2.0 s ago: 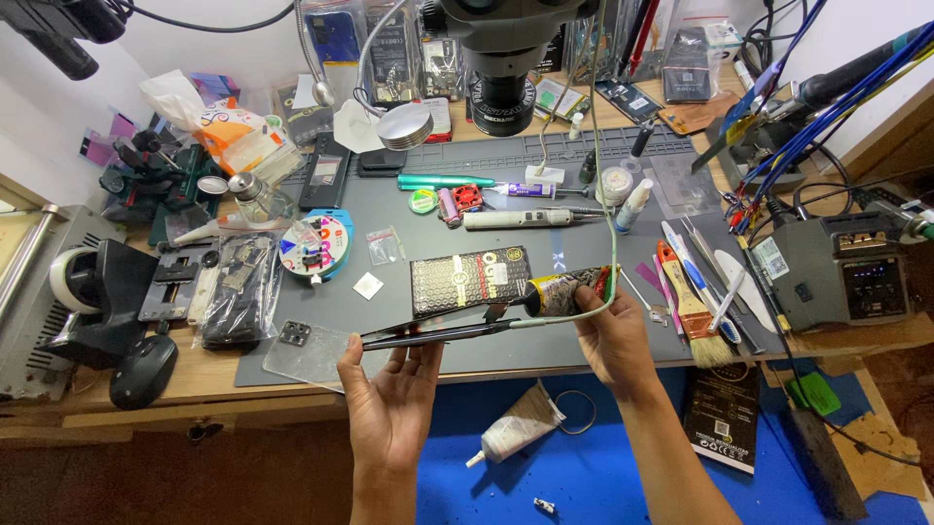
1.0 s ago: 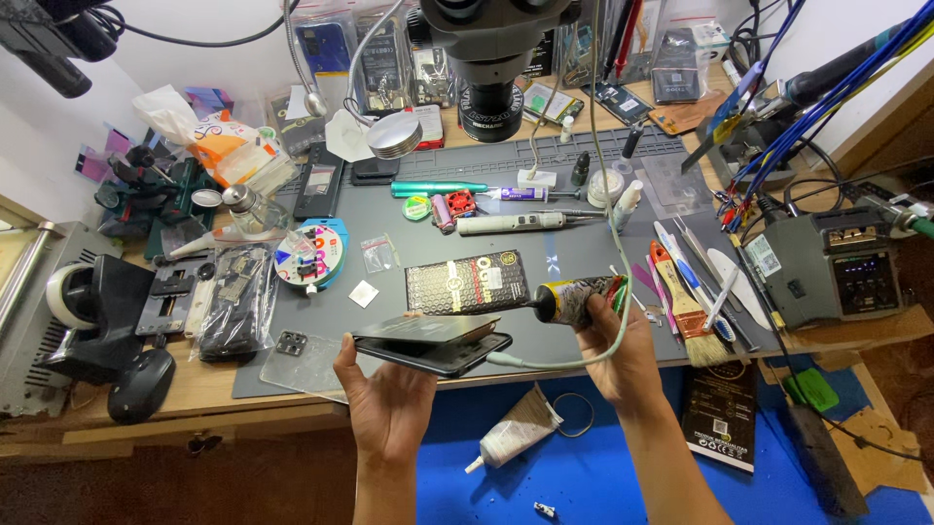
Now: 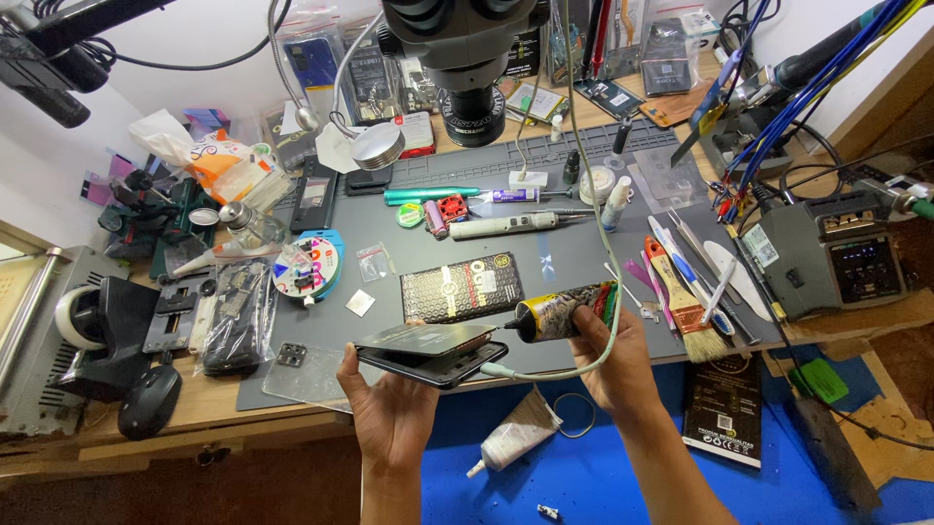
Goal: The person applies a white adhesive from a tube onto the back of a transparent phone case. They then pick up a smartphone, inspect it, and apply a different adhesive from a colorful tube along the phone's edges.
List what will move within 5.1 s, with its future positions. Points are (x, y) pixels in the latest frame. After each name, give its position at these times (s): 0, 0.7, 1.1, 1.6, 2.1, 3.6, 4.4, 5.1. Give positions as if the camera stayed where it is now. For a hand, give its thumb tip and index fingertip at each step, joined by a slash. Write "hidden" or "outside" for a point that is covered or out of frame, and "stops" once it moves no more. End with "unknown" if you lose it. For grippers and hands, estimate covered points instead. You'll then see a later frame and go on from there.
colorful yellow and black adhesive tube: (563, 314) (564, 310) (565, 307) (651, 347) (611, 380) (561, 439) stops
left hand: (351, 348)/(394, 321) (350, 347)/(396, 322) (344, 347)/(393, 321) (333, 351)/(385, 331) (336, 358)/(387, 337) stops
right hand: (579, 311)/(574, 299) (580, 309)/(575, 301) (584, 303)/(587, 285) (677, 370)/(682, 357) (614, 411)/(626, 383) (504, 355)/(473, 352) (509, 349)/(479, 350) (514, 348)/(484, 351)

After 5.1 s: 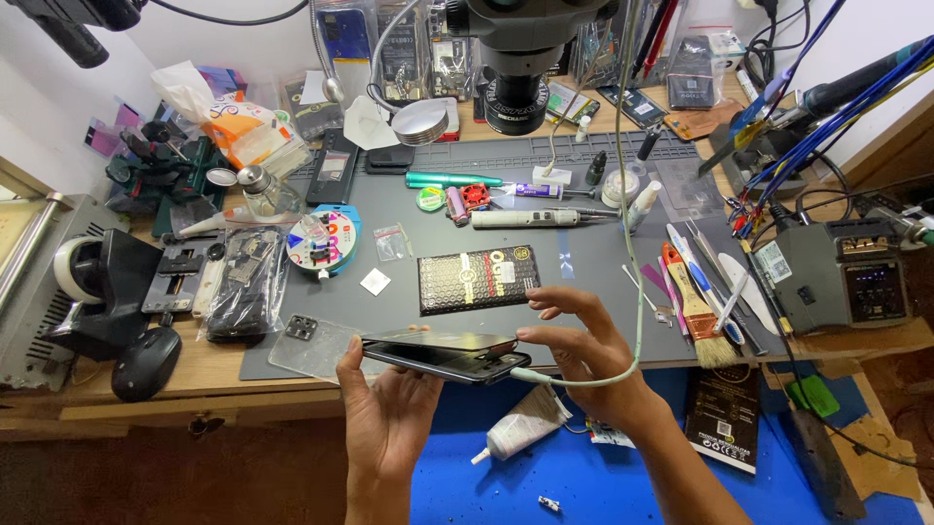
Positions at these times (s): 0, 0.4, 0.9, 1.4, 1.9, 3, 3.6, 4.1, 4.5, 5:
black smartphone with loose screen: (444, 356) (441, 356) (437, 370) (440, 370) (441, 369) (441, 360) (439, 355) (380, 314) stops
left hand: (355, 340)/(407, 322) (353, 341)/(408, 325) (343, 348)/(401, 323) (346, 348)/(403, 322) (350, 347)/(399, 323) (353, 346)/(404, 325) (349, 343)/(398, 325) (291, 327)/(336, 318) stops
right hand: (550, 339)/(523, 338) (554, 347)/(522, 338) (562, 356)/(538, 346) (563, 371)/(539, 357) (563, 374)/(538, 364) (560, 360)/(534, 340) (561, 357)/(546, 317) (552, 365)/(540, 329) (497, 299)/(472, 270) (486, 307)/(470, 280)

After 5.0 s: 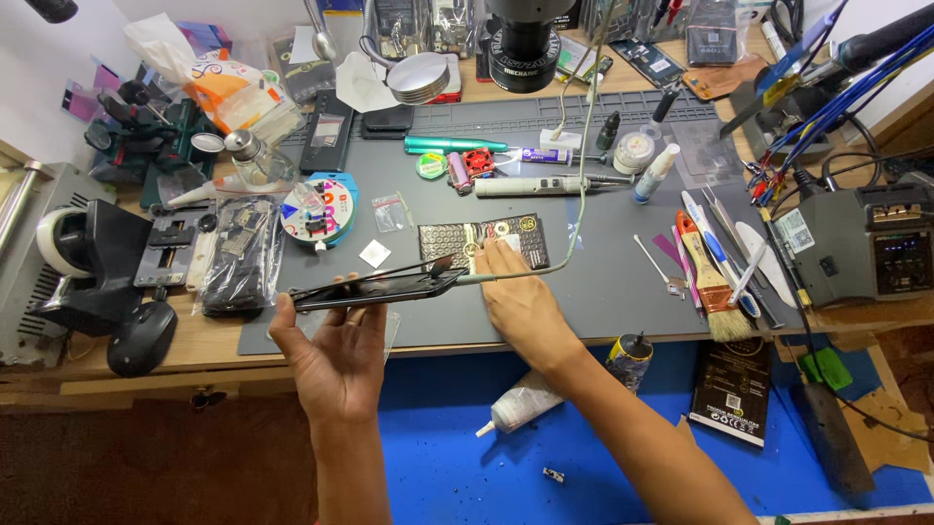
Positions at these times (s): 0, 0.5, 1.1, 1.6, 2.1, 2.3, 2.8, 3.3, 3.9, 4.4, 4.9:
black smartphone with loose screen: (376, 287) (372, 296) (390, 292) (438, 292) (508, 276) (516, 272) (531, 260) (543, 253) (548, 249) (553, 249) (563, 264)
colorful yellow and black adhesive tube: (628, 365) (628, 365) (628, 365) (628, 365) (628, 365) (628, 365) (628, 365) (628, 365) (628, 365) (628, 365) (619, 382)
black and gold OG Plus box: (483, 246) (496, 251) (476, 361) (478, 463) stops
left hand: (285, 296)/(336, 286) (277, 307)/(330, 295) (295, 300)/(339, 287) (377, 287)/(355, 245) (516, 304)/(482, 206) (534, 303)/(502, 201) (554, 320)/(527, 206) (561, 320)/(535, 204) (556, 309)/(533, 205) (560, 296)/(534, 201) (556, 290)/(575, 218)
right hand: (491, 280)/(474, 252) (510, 283)/(497, 267) (508, 362)/(483, 310) (543, 451)/(579, 437) (551, 335)/(531, 209) (539, 328)/(517, 199) (542, 328)/(514, 206) (549, 318)/(534, 197) (562, 319)/(546, 183) (706, 303)/(716, 233) (620, 382)/(619, 369)

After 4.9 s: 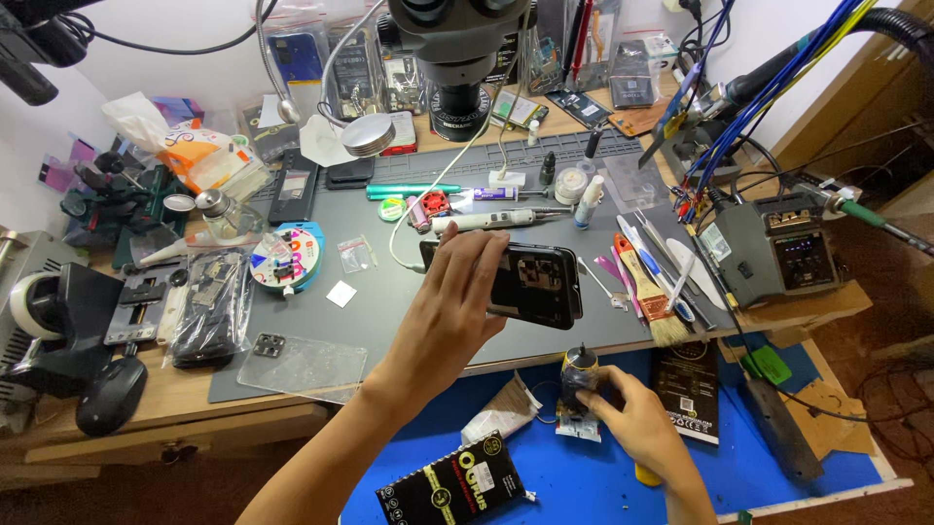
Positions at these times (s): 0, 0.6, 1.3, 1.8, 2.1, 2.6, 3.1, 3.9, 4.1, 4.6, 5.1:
black smartphone with loose screen: (504, 281) (488, 298) (478, 302) (475, 304) (472, 305) (470, 306) stops
colorful yellow and black adhesive tube: (578, 392) (690, 351) (695, 301) (634, 316) (624, 316) (614, 317) (614, 319) stops
left hand: (503, 306)/(505, 239) (477, 310)/(502, 265) (465, 301)/(496, 271) (460, 308)/(493, 274) (460, 311)/(493, 275) (456, 310)/(489, 275) (455, 308)/(487, 274) stops
right hand: (582, 393)/(581, 382) (651, 408)/(681, 336) (706, 333)/(719, 310) (642, 343)/(665, 331) (632, 346)/(656, 326) stops

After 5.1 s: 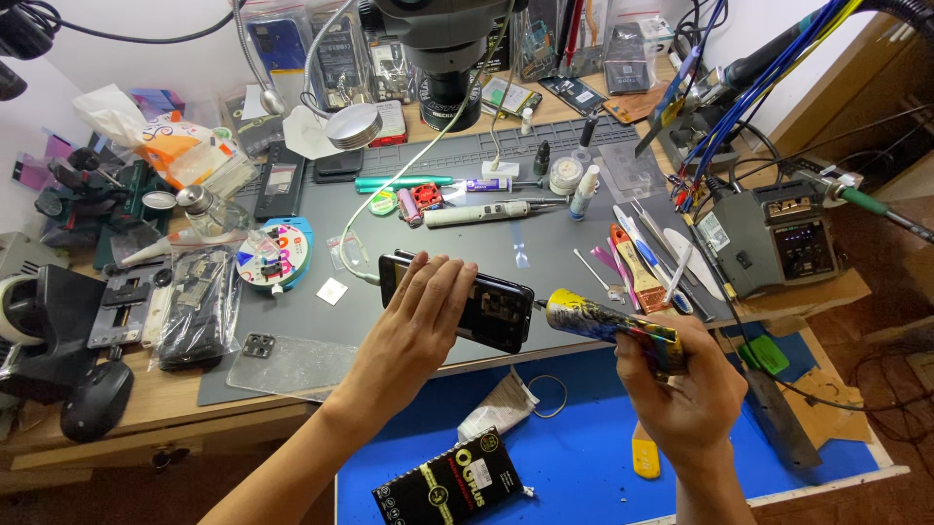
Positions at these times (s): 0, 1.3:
black smartphone with loose screen: (458, 302) (466, 275)
colorful yellow and black adhesive tube: (613, 325) (646, 331)
left hand: (442, 307)/(475, 267) (464, 309)/(461, 235)
right hand: (627, 345)/(651, 325) (653, 344)/(666, 322)

